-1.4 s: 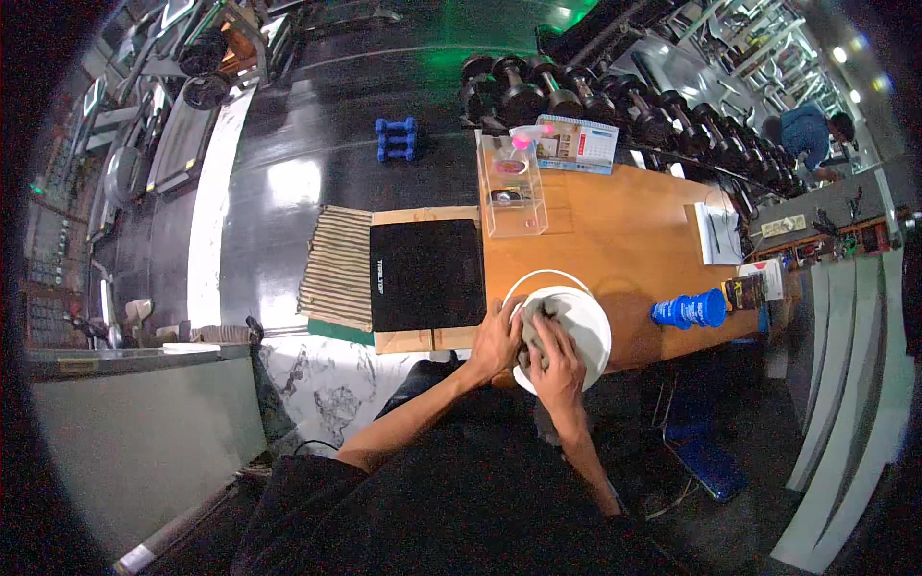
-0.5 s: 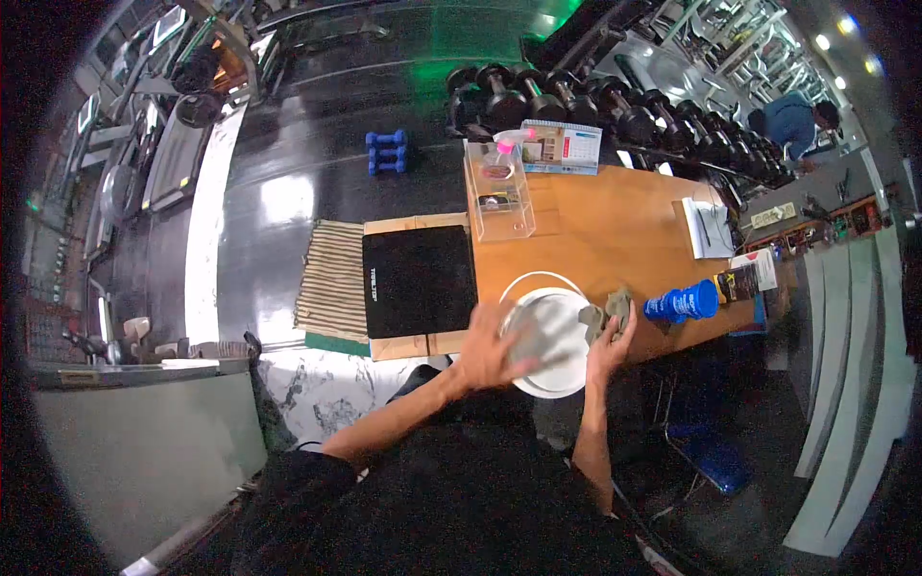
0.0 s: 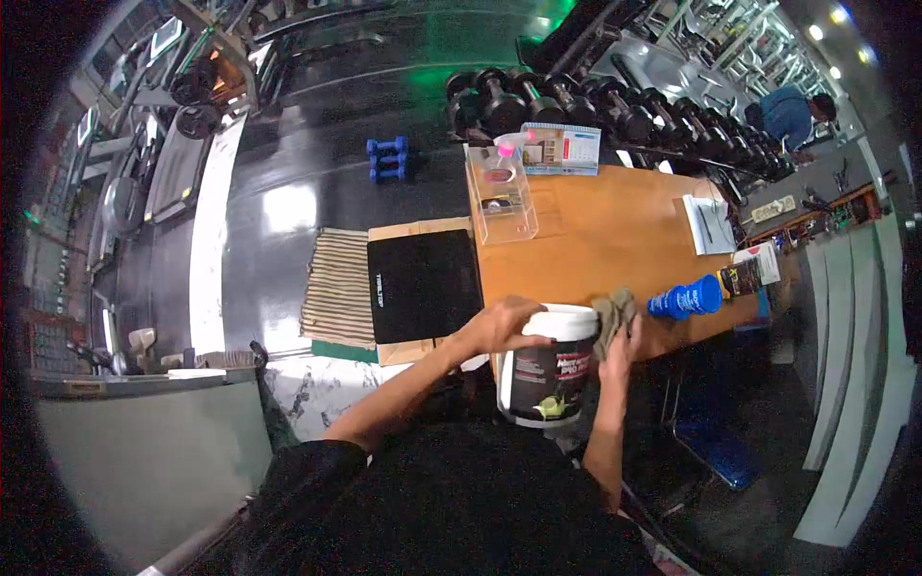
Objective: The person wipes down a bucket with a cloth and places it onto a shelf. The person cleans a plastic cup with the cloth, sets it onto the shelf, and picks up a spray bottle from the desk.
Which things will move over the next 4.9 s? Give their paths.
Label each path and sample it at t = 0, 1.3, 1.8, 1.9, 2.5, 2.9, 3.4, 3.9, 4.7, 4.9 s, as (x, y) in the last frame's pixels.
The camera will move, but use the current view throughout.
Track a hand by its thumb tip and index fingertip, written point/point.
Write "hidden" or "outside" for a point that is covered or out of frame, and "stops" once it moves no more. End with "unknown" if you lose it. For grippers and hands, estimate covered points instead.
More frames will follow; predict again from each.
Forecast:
white lidded bucket with black label: (547, 366) (546, 362) (529, 356) (530, 356) (542, 351) (543, 346) (532, 351) stops
olive-grey cloth: (614, 318) (571, 391) (557, 366) (556, 366) (552, 352) (550, 326) (542, 363) (526, 328) (513, 360) (515, 411)
left hand: (547, 341)/(541, 315) (538, 301)/(531, 312) (537, 306)/(530, 300) (552, 320)/(539, 301) (554, 309)/(547, 298) (546, 292)/(537, 292) (522, 296)/(523, 295) (521, 298)/(520, 295) (499, 289)/(495, 298) (499, 290)/(494, 299)
right hand: (624, 315)/(629, 303) (591, 397)/(591, 375) (568, 370)/(574, 350) (568, 370)/(573, 349) (560, 365)/(564, 342) (557, 350)/(555, 324) (555, 373)/(552, 352) (541, 348)/(533, 326) (534, 374)/(520, 361) (543, 411)/(525, 397)

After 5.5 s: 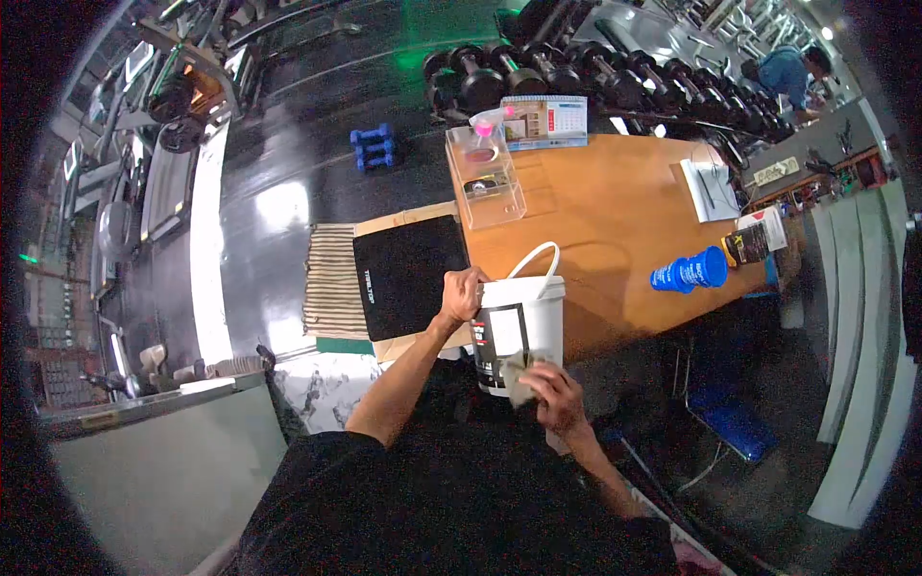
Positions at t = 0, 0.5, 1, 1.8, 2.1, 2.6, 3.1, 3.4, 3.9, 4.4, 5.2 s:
white lidded bucket with black label: (519, 338) (520, 336) (521, 335) (525, 331) (524, 329) (517, 328) (514, 328) (514, 326) (504, 326) (503, 325) (515, 327)
olive-grey cloth: (520, 379) (514, 319) (518, 367) (525, 309) (512, 318) (516, 353) (502, 364) (494, 357) (508, 339) (494, 375) (510, 388)
left hand: (484, 283)/(481, 281) (481, 283)/(481, 282) (492, 277)/(494, 277) (497, 269)/(495, 282) (495, 263)/(493, 279) (477, 265)/(475, 280) (464, 267)/(472, 275) (486, 278)/(485, 258) (506, 269)/(506, 268) (487, 262)/(490, 268) (484, 266)/(488, 272)
right hand: (543, 388)/(528, 375) (531, 335)/(519, 319) (530, 380)/(514, 370) (537, 330)/(525, 311) (515, 344)/(511, 322) (526, 368)/(519, 350) (511, 381)/(497, 370) (498, 378)/(485, 365) (520, 343)/(518, 320) (510, 385)/(494, 372) (528, 379)/(515, 361)

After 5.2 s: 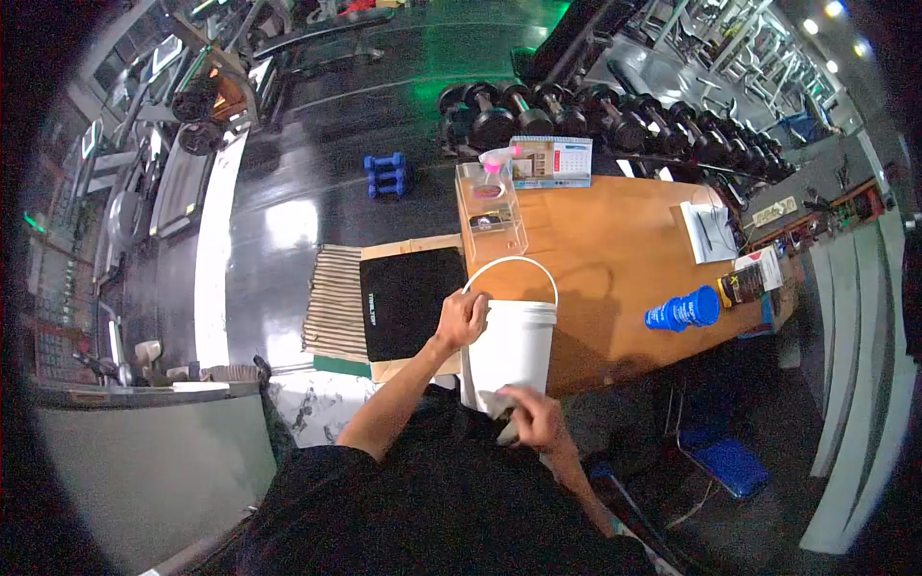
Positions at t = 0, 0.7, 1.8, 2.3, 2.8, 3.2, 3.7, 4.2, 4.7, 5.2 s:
white lidded bucket with black label: (509, 356) (519, 353) (528, 345) (527, 348) (525, 349) (516, 350) (527, 350) (518, 353) (473, 381) (434, 466)
olive-grey cloth: (500, 412) (515, 382) (546, 389) (541, 318) (523, 343) (541, 371) (555, 329) (555, 336) (532, 379) (475, 477)
left hand: (483, 297)/(487, 303) (491, 297)/(493, 304) (488, 299)/(490, 302) (497, 302)/(501, 293) (508, 294)/(509, 297) (487, 298)/(490, 300) (523, 323)/(502, 307) (507, 321)/(491, 309) (426, 334)/(432, 336) (382, 406)/(401, 405)
right hand: (518, 405)/(506, 387) (519, 409)/(512, 386) (550, 393)/(548, 367) (531, 344)/(538, 317) (529, 367)/(523, 341) (547, 382)/(545, 356) (561, 340)/(563, 317) (560, 348)/(564, 326) (532, 405)/(535, 373) (490, 497)/(476, 481)

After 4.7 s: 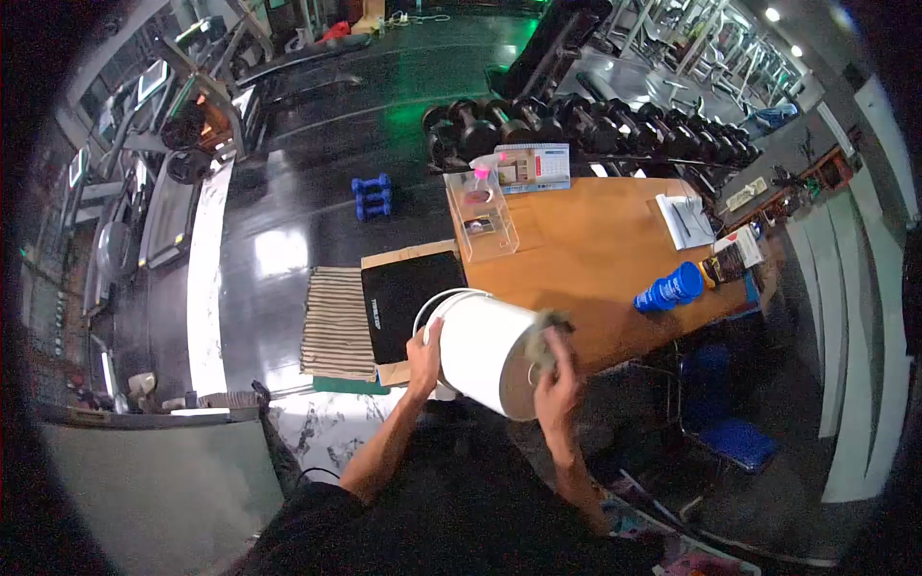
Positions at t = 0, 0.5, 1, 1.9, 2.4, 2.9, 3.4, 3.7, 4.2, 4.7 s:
white lidded bucket with black label: (487, 354) (457, 442) (466, 461) (521, 338) (546, 326) (547, 322) (540, 328) (536, 333) (537, 375) (535, 486)
olive-grey cloth: (543, 340) (502, 438) (519, 478) (549, 424) (554, 415) (592, 372) (560, 397) (557, 390) hidden hidden
left hand: (436, 321)/(441, 326) (397, 396)/(415, 395) (403, 407)/(419, 409) (506, 393)/(518, 364) (516, 366)/(539, 359) (488, 337)/(485, 320) (489, 318)/(494, 302) (490, 293)/(502, 299) (506, 324)/(507, 323) (522, 449)/(533, 436)
right hand: (545, 365)/(545, 332) (517, 460)/(504, 439) (531, 490)/(521, 468) (575, 416)/(568, 404) (582, 405)/(571, 397) (580, 361)/(598, 365) (566, 379)/(581, 386) (584, 363)/(569, 356) (560, 424)/(562, 415) (521, 533)/(520, 527)

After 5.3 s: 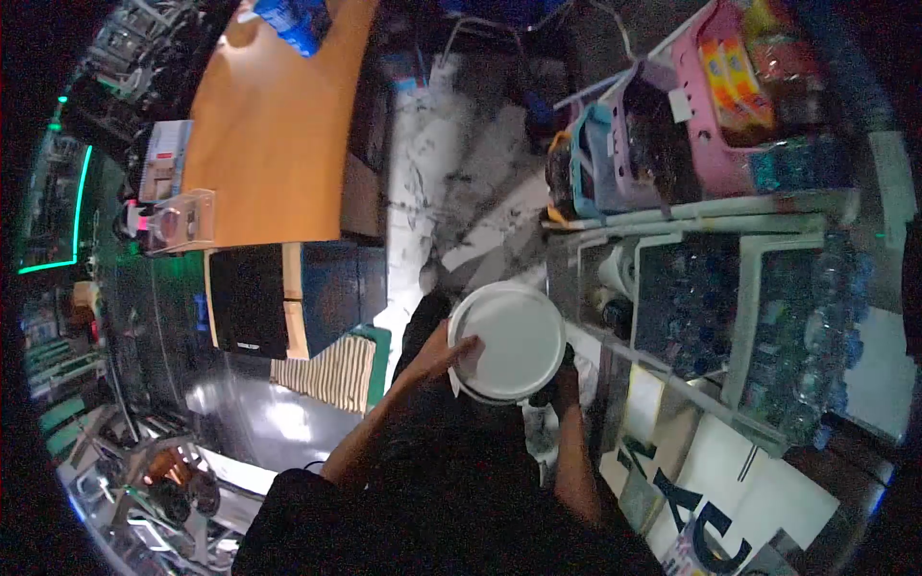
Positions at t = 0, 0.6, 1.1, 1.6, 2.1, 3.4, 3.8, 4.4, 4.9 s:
white lidded bucket with black label: (506, 341) (532, 280) (544, 276) (562, 276) (576, 270) hidden hidden hidden hidden
olive-grey cloth: (555, 377) (532, 333) (536, 318) (558, 311) (569, 284) (515, 284) (452, 254) (346, 128) outside
left hand: (481, 340)/(466, 316) (534, 283)/(519, 263) (552, 284)/(543, 264) (562, 286)/(560, 264) (526, 290)/(525, 278) (387, 342)/(389, 327) (345, 312)/(352, 300) (264, 162)/(276, 153) (277, 44)/(253, 41)
right hand: (570, 352)/(561, 359) (547, 308)/(530, 313) (553, 303)/(537, 304) (574, 301)/(564, 292) (582, 279)/(572, 274) (523, 297)/(520, 261) (448, 283)/(449, 241) (350, 122)/(349, 122) outside

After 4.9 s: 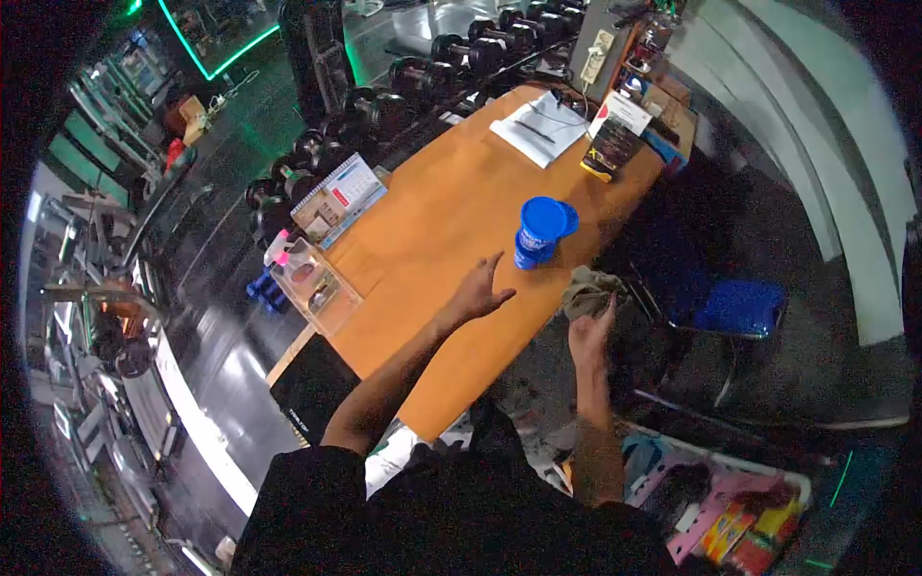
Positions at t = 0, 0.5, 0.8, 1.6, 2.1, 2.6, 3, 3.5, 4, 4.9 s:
olive-grey cloth: (592, 292) (581, 234) (522, 319) (326, 468) (321, 488) (356, 481) (349, 477) (357, 470) (343, 526) (324, 491)
blue plastic cup: (542, 226) (548, 226) (461, 319) (337, 443) (346, 460) (342, 470) (368, 475) (367, 459) (337, 455) (349, 441)
left hand: (514, 294)/(498, 251) (548, 251)/(523, 208) (478, 347)/(445, 296) (350, 474)/(326, 421) (362, 493)/(341, 444) (352, 501)/(324, 451) (370, 499)/(343, 454) (340, 454)/(352, 430) (293, 445)/(338, 437) (318, 435)/(342, 426)
right hand: (614, 297)/(596, 282) (602, 229)/(580, 217) (544, 317)/(539, 304) (343, 474)/(313, 453) (346, 497)/(311, 477) (376, 491)/(356, 467) (368, 490)/(342, 467) (365, 477)/(350, 453) (359, 528)/(325, 507) (347, 503)/(310, 488)

